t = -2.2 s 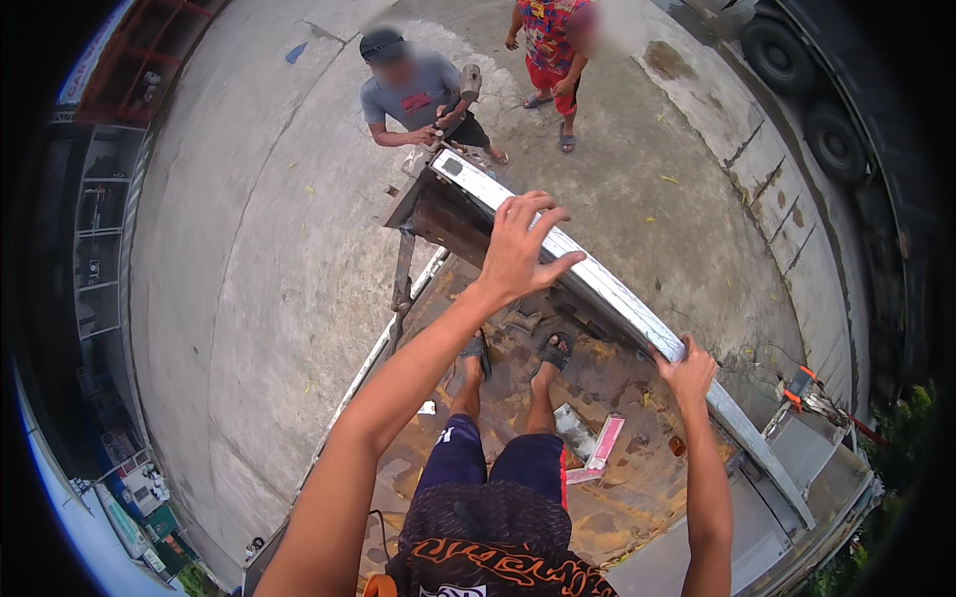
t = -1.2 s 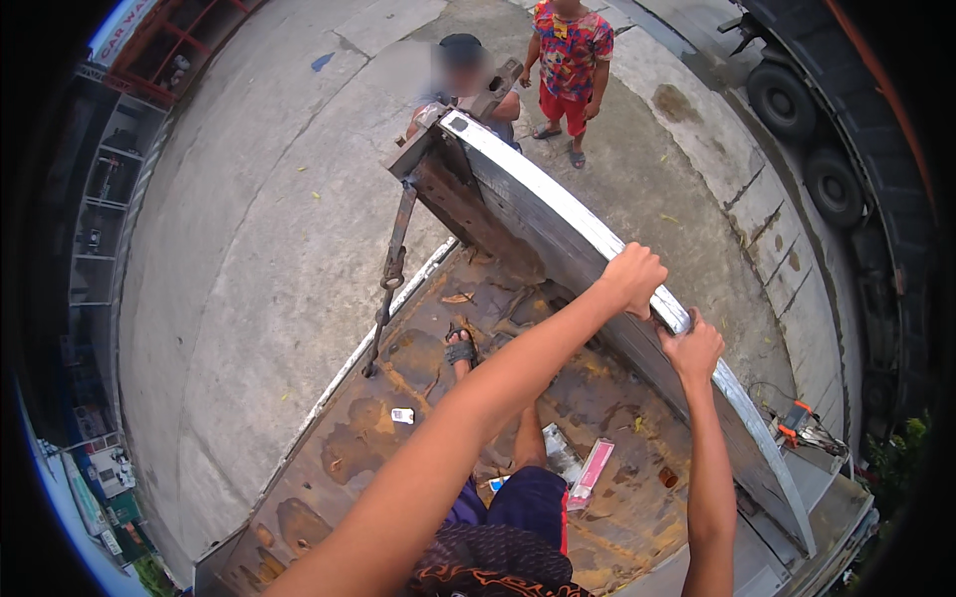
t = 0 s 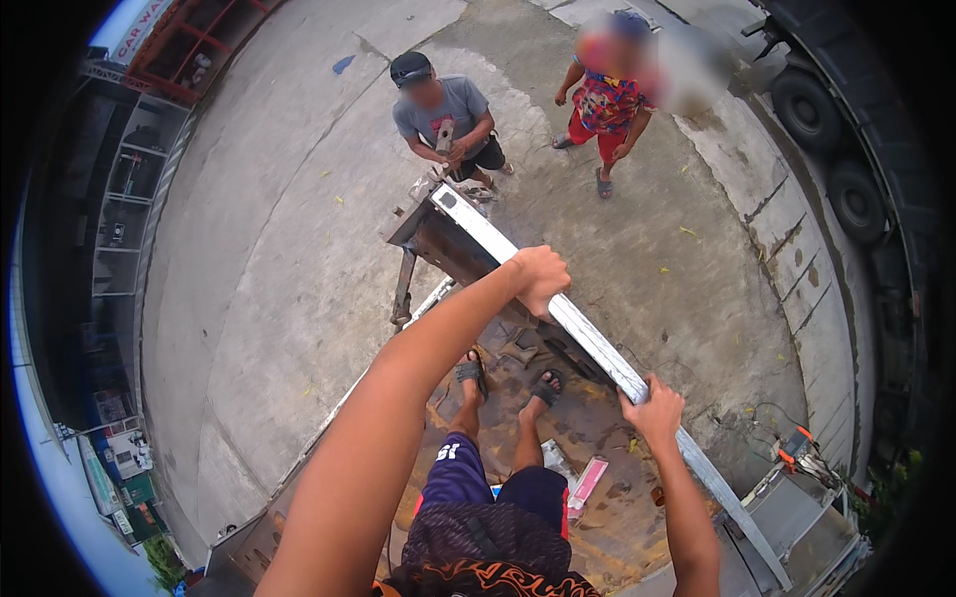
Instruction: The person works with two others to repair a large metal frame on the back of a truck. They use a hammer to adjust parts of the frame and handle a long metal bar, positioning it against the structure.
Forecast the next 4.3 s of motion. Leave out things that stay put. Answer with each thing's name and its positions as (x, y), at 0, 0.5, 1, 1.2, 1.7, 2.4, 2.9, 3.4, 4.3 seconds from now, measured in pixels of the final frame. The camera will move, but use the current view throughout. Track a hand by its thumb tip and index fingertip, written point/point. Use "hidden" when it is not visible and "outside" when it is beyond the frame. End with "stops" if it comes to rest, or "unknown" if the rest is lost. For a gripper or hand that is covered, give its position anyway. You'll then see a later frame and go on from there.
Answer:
large silver metal tailgate panel: (580, 336) (581, 337) (584, 338) (576, 325) (524, 305) (501, 321) (497, 325) (493, 359) (533, 299)
left hand: (543, 320)/(544, 290) (537, 335)/(546, 306) (537, 340)/(545, 311) (533, 344)/(550, 311) (558, 312)/(559, 303) (557, 320)/(558, 315) (558, 307)/(557, 306) (560, 300)/(557, 301) (553, 319)/(563, 299)
right hand: (623, 395)/(644, 383) (623, 413)/(641, 394) (619, 421)/(638, 398) (621, 430)/(638, 408) (629, 431)/(647, 405) (651, 411)/(662, 400) (649, 409)/(658, 411) (670, 497)/(667, 504) (636, 425)/(645, 399)

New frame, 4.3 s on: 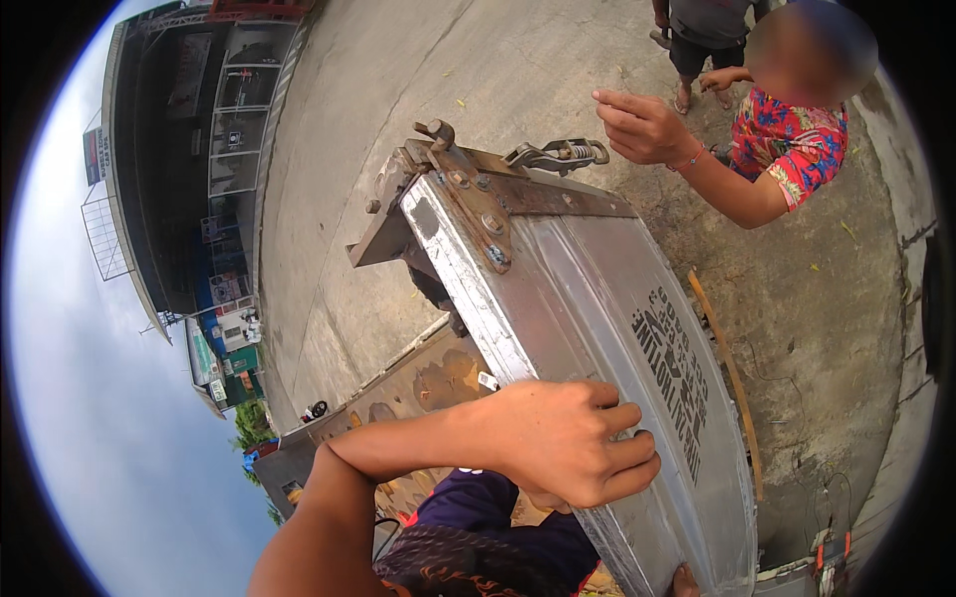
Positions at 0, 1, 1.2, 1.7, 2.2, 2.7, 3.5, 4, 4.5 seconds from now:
large silver metal tailgate panel: (612, 373) (666, 436) (672, 444) (661, 422) (659, 412) (654, 406) (658, 399) (670, 452) (675, 453)
left hand: (599, 474)/(632, 448) (646, 536)/(650, 527) (643, 545)/(647, 532) (633, 523)/(641, 519) (630, 507)/(650, 502) (619, 503)/(652, 493) (604, 503)/(655, 476) (597, 447)/(642, 411) (598, 430)/(636, 384)
right hand: (648, 589)/(680, 568) (659, 596)/(691, 594) outside (660, 590)/(691, 590) (667, 586)/(696, 582) (666, 584)/(696, 580) (664, 579)/(693, 578) (663, 550)/(694, 551) (665, 537)/(694, 537)

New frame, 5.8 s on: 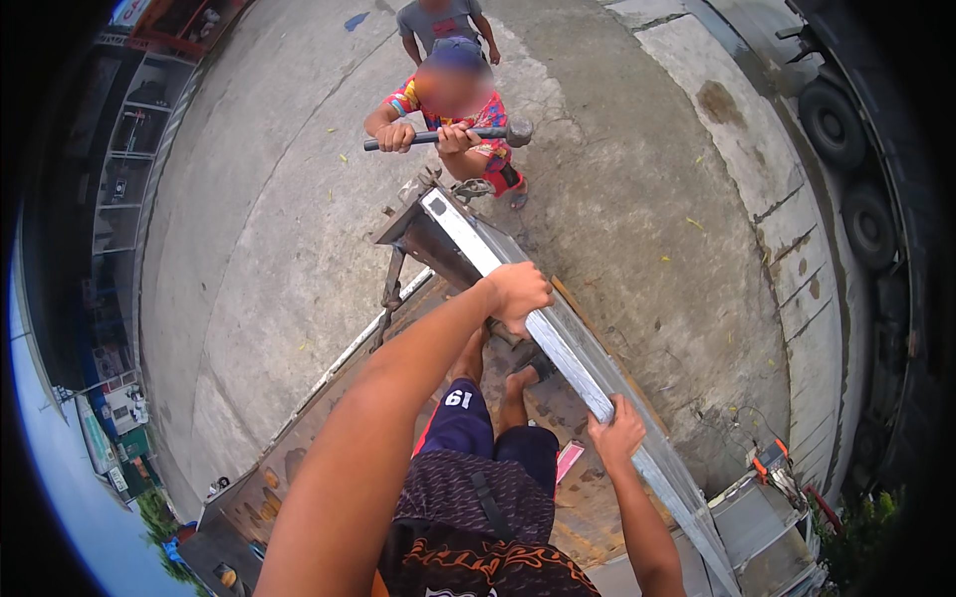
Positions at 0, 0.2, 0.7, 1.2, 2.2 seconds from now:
large silver metal tailgate panel: (583, 351) (582, 348) (577, 337) (565, 336) (557, 331)
left hand: (521, 334)/(533, 304) (519, 329)/(530, 301) (524, 323)/(530, 292) (524, 325)/(529, 293) (546, 330)/(541, 297)

